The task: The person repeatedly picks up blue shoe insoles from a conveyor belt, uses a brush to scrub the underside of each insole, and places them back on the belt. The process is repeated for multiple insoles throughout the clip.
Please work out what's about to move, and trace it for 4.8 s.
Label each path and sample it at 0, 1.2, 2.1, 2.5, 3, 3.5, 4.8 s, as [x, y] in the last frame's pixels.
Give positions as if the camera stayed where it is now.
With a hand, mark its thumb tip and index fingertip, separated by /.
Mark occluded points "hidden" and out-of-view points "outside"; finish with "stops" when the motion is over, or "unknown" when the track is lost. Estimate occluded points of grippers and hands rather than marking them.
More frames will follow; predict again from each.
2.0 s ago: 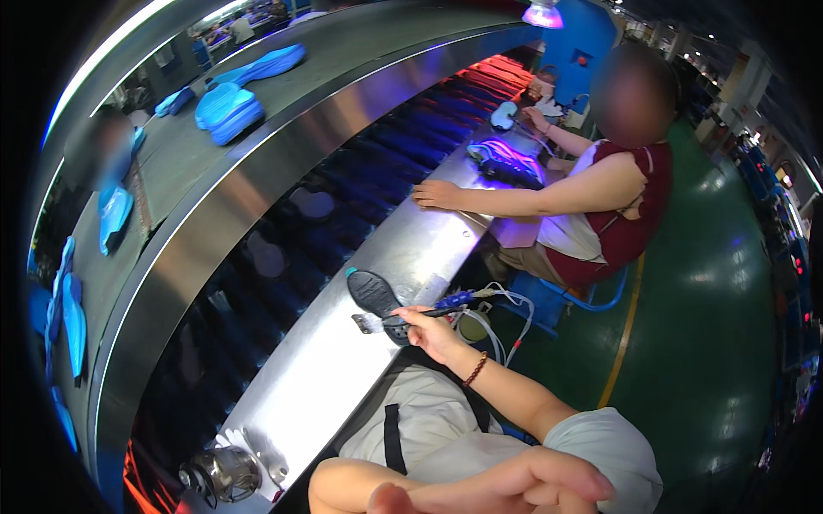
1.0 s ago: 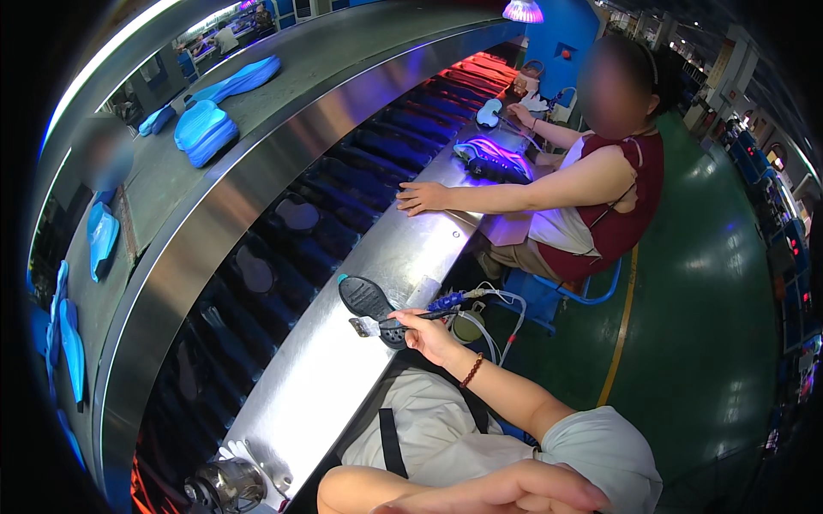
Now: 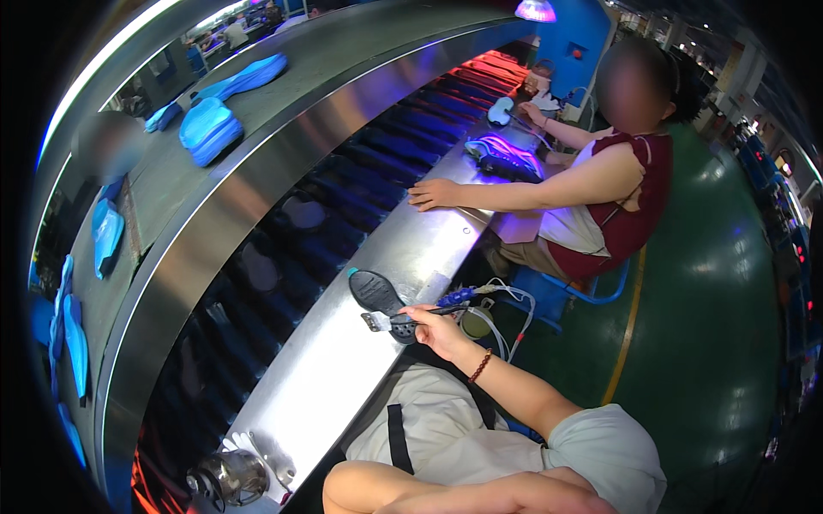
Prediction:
blue shoe sole: [211, 131] [150, 215] [328, 372] [316, 368] [321, 378] [293, 375] [314, 397]
black-handled brush with hose: [414, 316] [439, 300] [358, 306] [350, 367] [356, 354] [361, 348] [385, 384]
left hand: [339, 494]/[586, 506] [153, 230]/[152, 235] [300, 377]/[355, 333] [288, 376]/[320, 337] [286, 378]/[327, 335] [263, 390]/[297, 335] [270, 426]/[285, 381]
right hand: [409, 311]/[401, 312] [430, 303]/[427, 294] [356, 305]/[347, 300] [343, 376]/[335, 366] [342, 373]/[330, 362] [358, 369]/[343, 358] [372, 402]/[366, 397]

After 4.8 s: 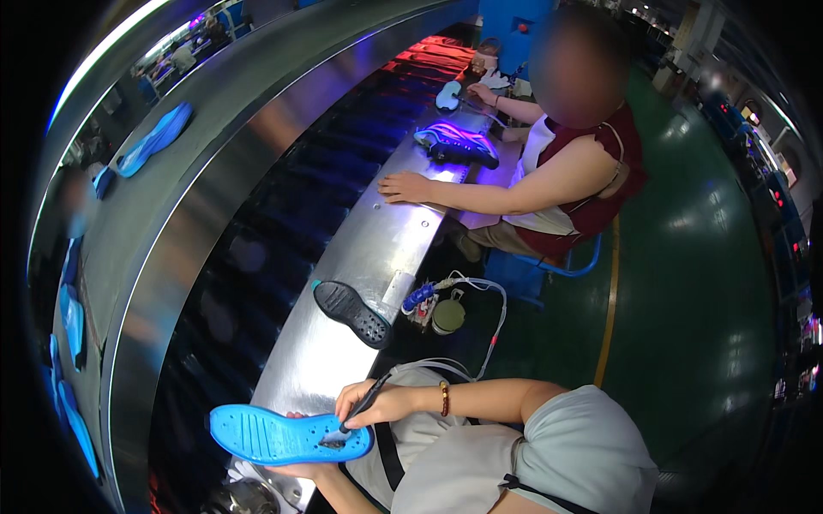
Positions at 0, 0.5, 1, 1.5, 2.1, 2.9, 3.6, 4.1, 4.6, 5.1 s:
blue shoe sole: [291, 437] [297, 440] [296, 434] [297, 447] [293, 441] [183, 416] [269, 358] [316, 398] [299, 402] [295, 403]
black-handled brush with hose: [360, 407] [365, 403] [362, 401] [354, 412] [356, 408] [334, 442] [346, 410] [372, 397] [374, 384] [331, 377]
left hand: [263, 465]/[267, 418] [271, 465]/[272, 426] [271, 459]/[274, 420] [276, 477]/[276, 435] [268, 474]/[267, 427] [221, 479]/[206, 385] [241, 406]/[269, 367] [271, 413]/[301, 396] [248, 431]/[272, 413] [240, 414]/[274, 365]
right hand: [351, 427]/[345, 422] [353, 425]/[347, 420] [352, 422]/[346, 417] [345, 433]/[339, 428] [348, 425]/[340, 421] [340, 456]/[317, 452] [357, 432]/[335, 432] [380, 420]/[359, 423] [382, 401]/[362, 404] [329, 390]/[316, 381]

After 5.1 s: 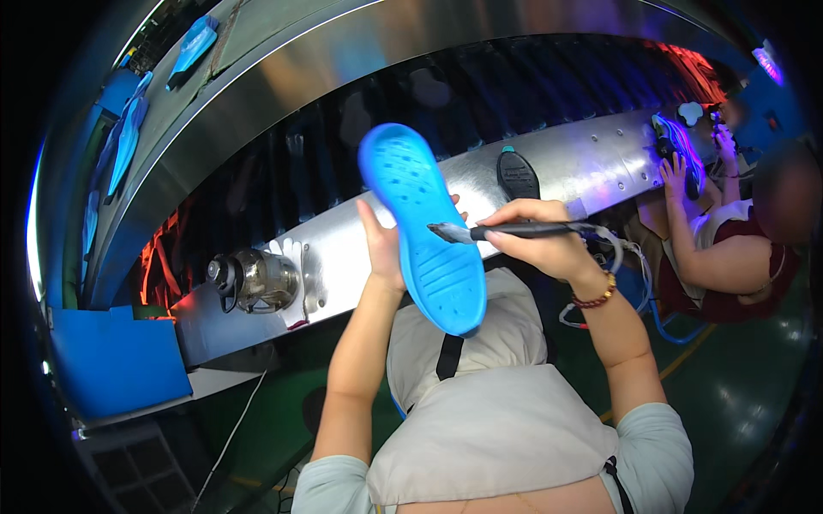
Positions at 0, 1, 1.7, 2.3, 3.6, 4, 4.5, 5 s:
blue shoe sole: [424, 229] [396, 204] [383, 142] [397, 131] [476, 228] [454, 215] [452, 189] [428, 190]
black-handled brush with hose: [508, 231] [503, 261] [507, 235] [505, 267] [555, 252] [559, 209] [497, 163] [521, 233]
left hand: [356, 200]/[434, 181] [320, 192]/[395, 147] [312, 204]/[383, 143] [326, 185]/[377, 141] [426, 206]/[442, 215] [395, 204]/[427, 210] [429, 199]/[439, 192] [383, 217]/[409, 206]
right hand: [495, 241]/[488, 223] [482, 271]/[474, 255] [507, 250]/[495, 226] [483, 282]/[475, 258] [545, 265]/[530, 258] [544, 228]/[531, 217] [476, 150]/[481, 172] [526, 216]/[516, 231]

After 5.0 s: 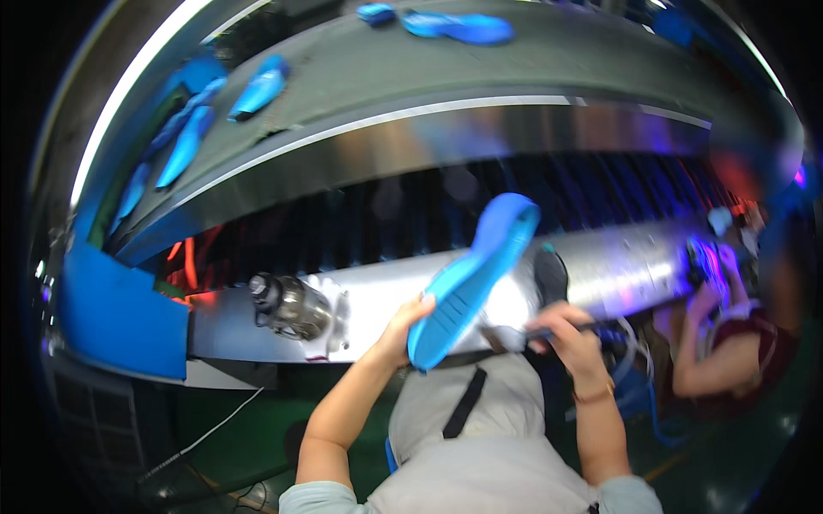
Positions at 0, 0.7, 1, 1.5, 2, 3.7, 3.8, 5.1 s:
blue shoe sole: [473, 280] [321, 54] stops
black-handled brush with hose: [543, 334] [575, 312] [575, 291] [560, 290] [568, 308] [573, 309] [573, 310] [567, 312]
left hand: [431, 297]/[452, 288] [391, 49]/[392, 42] [509, 97]/[483, 63] [466, 92]/[461, 98] [448, 93]/[450, 88] [458, 90]/[459, 95] [459, 90]/[460, 94] [441, 82]/[439, 77]
right hand: [550, 320]/[539, 331] [594, 303]/[582, 305] [589, 280]/[578, 283] [577, 283]/[566, 283] [577, 301]/[570, 300] [583, 303]/[574, 306] [583, 304]/[573, 307] [576, 306]/[568, 305]

